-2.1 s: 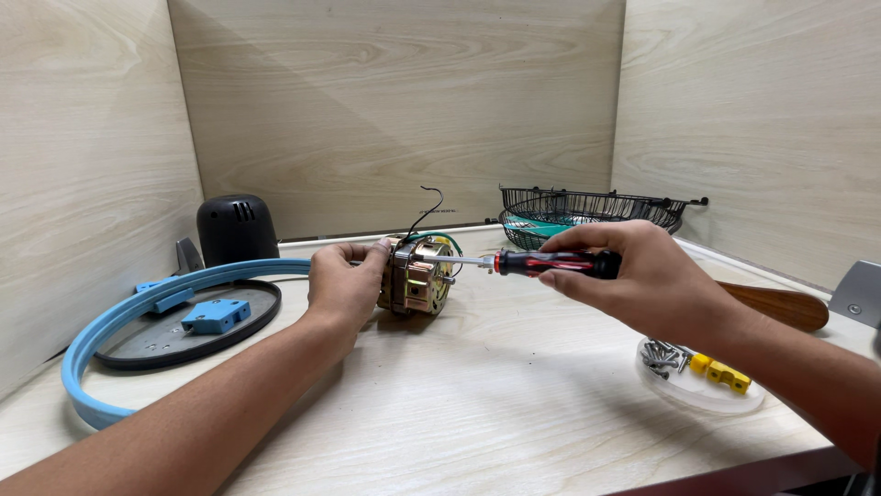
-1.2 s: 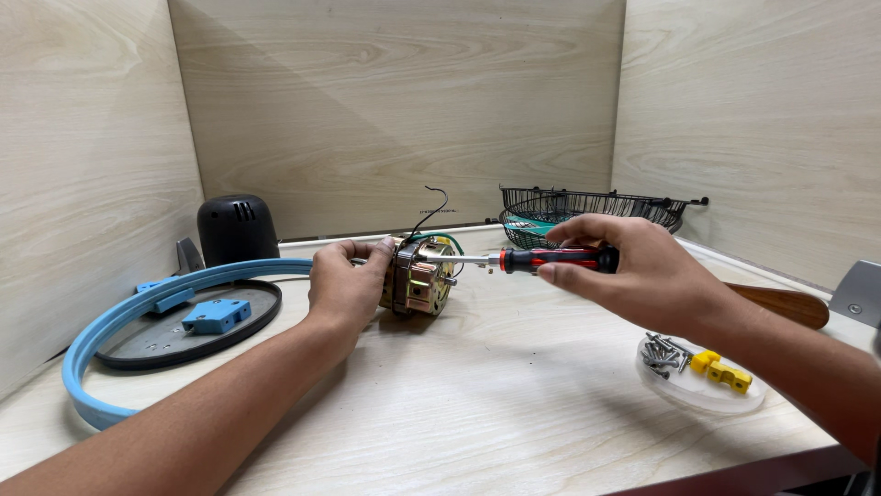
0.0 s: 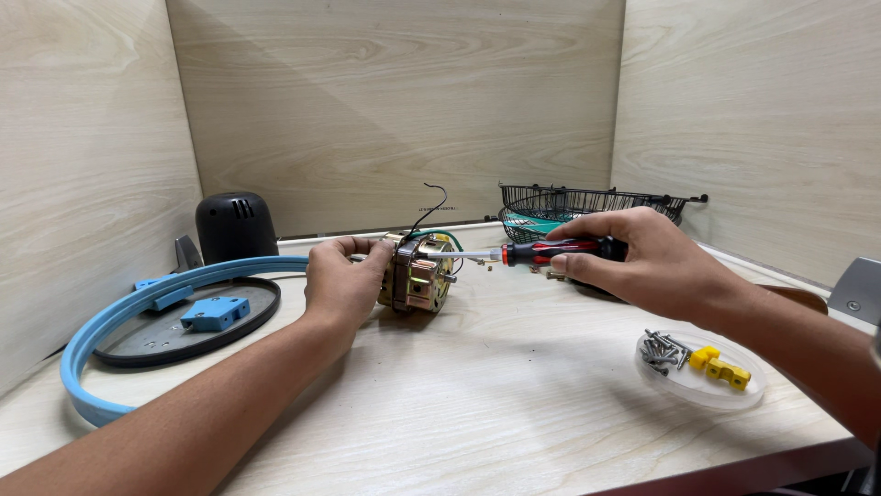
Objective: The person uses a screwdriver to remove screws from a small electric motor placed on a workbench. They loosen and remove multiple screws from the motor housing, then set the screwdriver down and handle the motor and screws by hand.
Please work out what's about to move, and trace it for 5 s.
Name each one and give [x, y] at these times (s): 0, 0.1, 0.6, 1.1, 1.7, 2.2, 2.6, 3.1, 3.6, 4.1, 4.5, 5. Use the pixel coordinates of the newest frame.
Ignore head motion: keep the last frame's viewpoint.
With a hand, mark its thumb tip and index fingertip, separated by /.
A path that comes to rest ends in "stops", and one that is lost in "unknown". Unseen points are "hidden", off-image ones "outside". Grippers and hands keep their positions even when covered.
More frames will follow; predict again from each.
red and black screwdriver: [526, 254] [525, 253] [525, 253] [523, 250] [534, 252] [502, 309] [472, 319] stops
left hand: [388, 245]/[385, 258] [389, 246]/[385, 260] [389, 245]/[384, 261] [389, 244]/[383, 258] [388, 239]/[385, 255] [394, 240]/[387, 258] [387, 246]/[384, 256] [396, 239]/[385, 263] [391, 249]/[393, 255] [393, 243]/[393, 249] [402, 257]/[401, 256] [410, 245]/[405, 246]
right hand: [551, 273]/[551, 249] [558, 274]/[554, 249] [552, 269]/[551, 247] [551, 267]/[549, 246] [559, 269]/[551, 235] [531, 322]/[519, 292] [497, 321]/[488, 298] [421, 261]/[423, 252] [425, 260]/[429, 253] [419, 258]/[420, 246] [433, 256]/[435, 248] [442, 253]/[440, 247]

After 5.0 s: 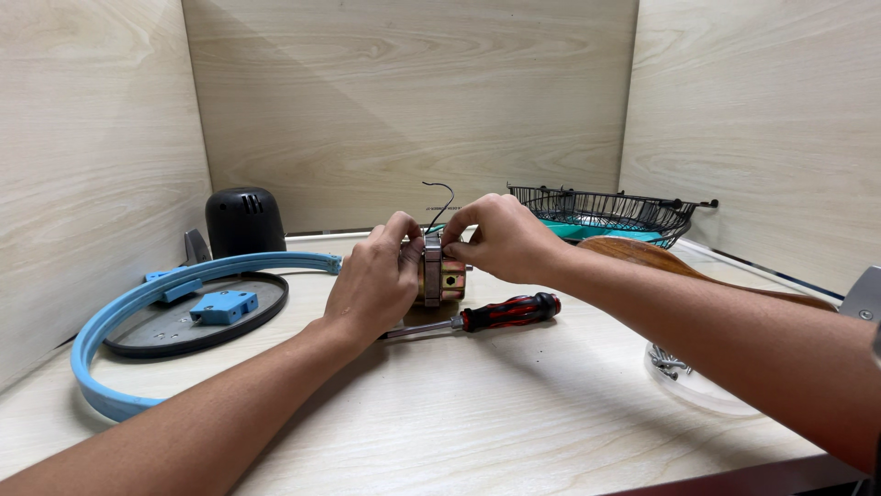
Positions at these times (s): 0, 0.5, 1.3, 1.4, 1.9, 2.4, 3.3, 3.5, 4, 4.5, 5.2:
long silver motor screw: hidden hidden hidden [460, 252] [450, 233] [447, 226] [457, 236] [462, 237] [461, 236] [464, 240] [468, 223]
left hand: [418, 242]/[412, 243] [422, 234]/[405, 243] [415, 253]/[406, 256] [415, 254]/[404, 259] [440, 237]/[435, 242] [435, 229]/[433, 222] [442, 237]/[444, 229] [444, 236]/[448, 231] [445, 235]/[453, 235] [447, 240]/[455, 236] [450, 220]/[466, 234]
right hand: [449, 251]/[447, 244] [447, 251]/[447, 244] [461, 253]/[455, 240] [462, 253]/[458, 240] [457, 242]/[464, 240] [462, 236]/[455, 224] [475, 241]/[465, 234] [479, 243]/[469, 232] [477, 239]/[468, 230] [477, 241]/[471, 240] [484, 229]/[480, 221]

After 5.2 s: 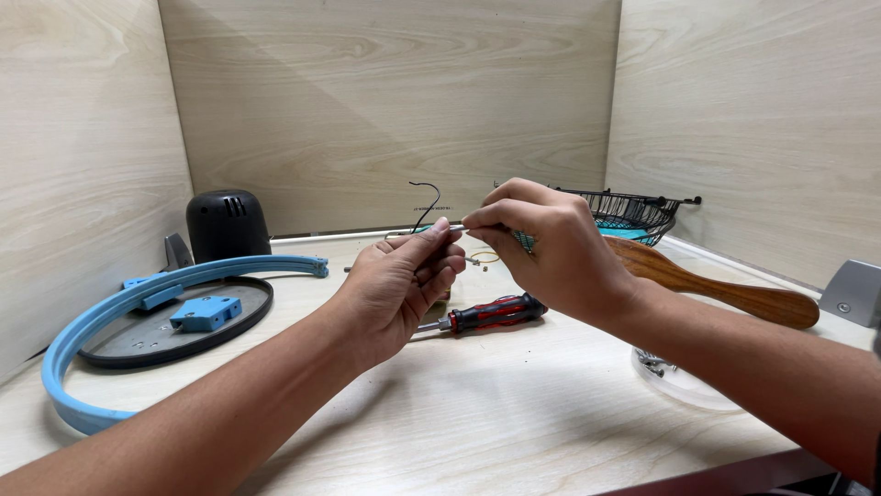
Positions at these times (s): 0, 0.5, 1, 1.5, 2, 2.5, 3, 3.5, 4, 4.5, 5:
long silver motor screw: [457, 226] [466, 242] [471, 257] [472, 256] [478, 249] [477, 245] [476, 249] [474, 257] [477, 258] [477, 262] [569, 302]
left hand: [440, 223]/[456, 237] [451, 238]/[463, 242] [457, 249]/[462, 239] [458, 254]/[461, 238] [467, 253]/[472, 265] [469, 251]/[478, 257] [469, 259]/[469, 249] [462, 245]/[465, 228] [468, 259]/[470, 242] [463, 254]/[465, 232] [441, 251]/[448, 243]
right hand: [474, 232]/[469, 224] [477, 236]/[479, 237] [476, 248]/[489, 263] [476, 244]/[491, 265] [482, 239]/[494, 261] [482, 235]/[498, 258] [481, 240]/[493, 266] [479, 248]/[489, 268] [480, 250]/[490, 268] [482, 253]/[488, 266] [563, 294]/[569, 301]

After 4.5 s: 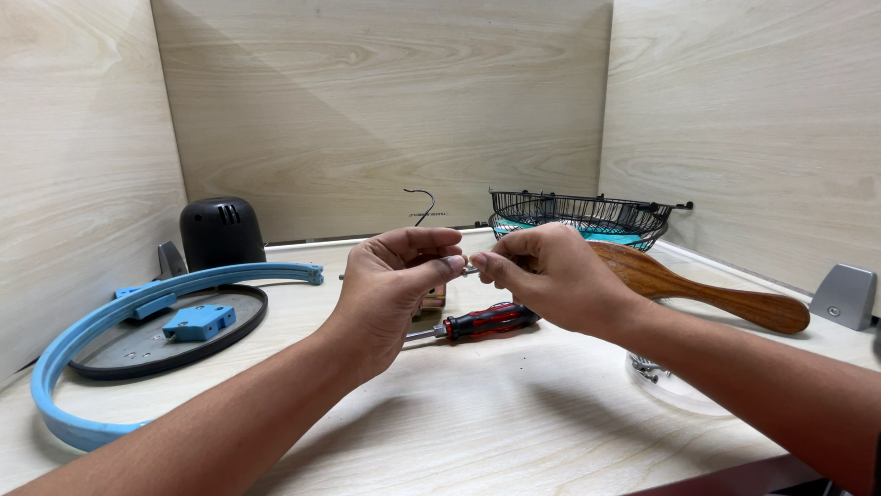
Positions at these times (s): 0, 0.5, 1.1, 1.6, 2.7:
red and black screwdriver: [463, 327] [463, 327] [463, 327] [464, 328] [511, 299]
small metal electric motor: [428, 298] [428, 298] [421, 274] [414, 277] [406, 301]
long silver motor screw: [471, 270] [563, 309] hidden hidden hidden
left hand: [457, 262]/[459, 240] [435, 259]/[442, 251] [464, 280]/[402, 237] [443, 287]/[386, 249] [408, 267]/[368, 276]
right hand: [476, 261]/[482, 274] [556, 301]/[563, 308] [619, 285]/[622, 280] [519, 322]/[501, 292] [560, 309]/[531, 275]

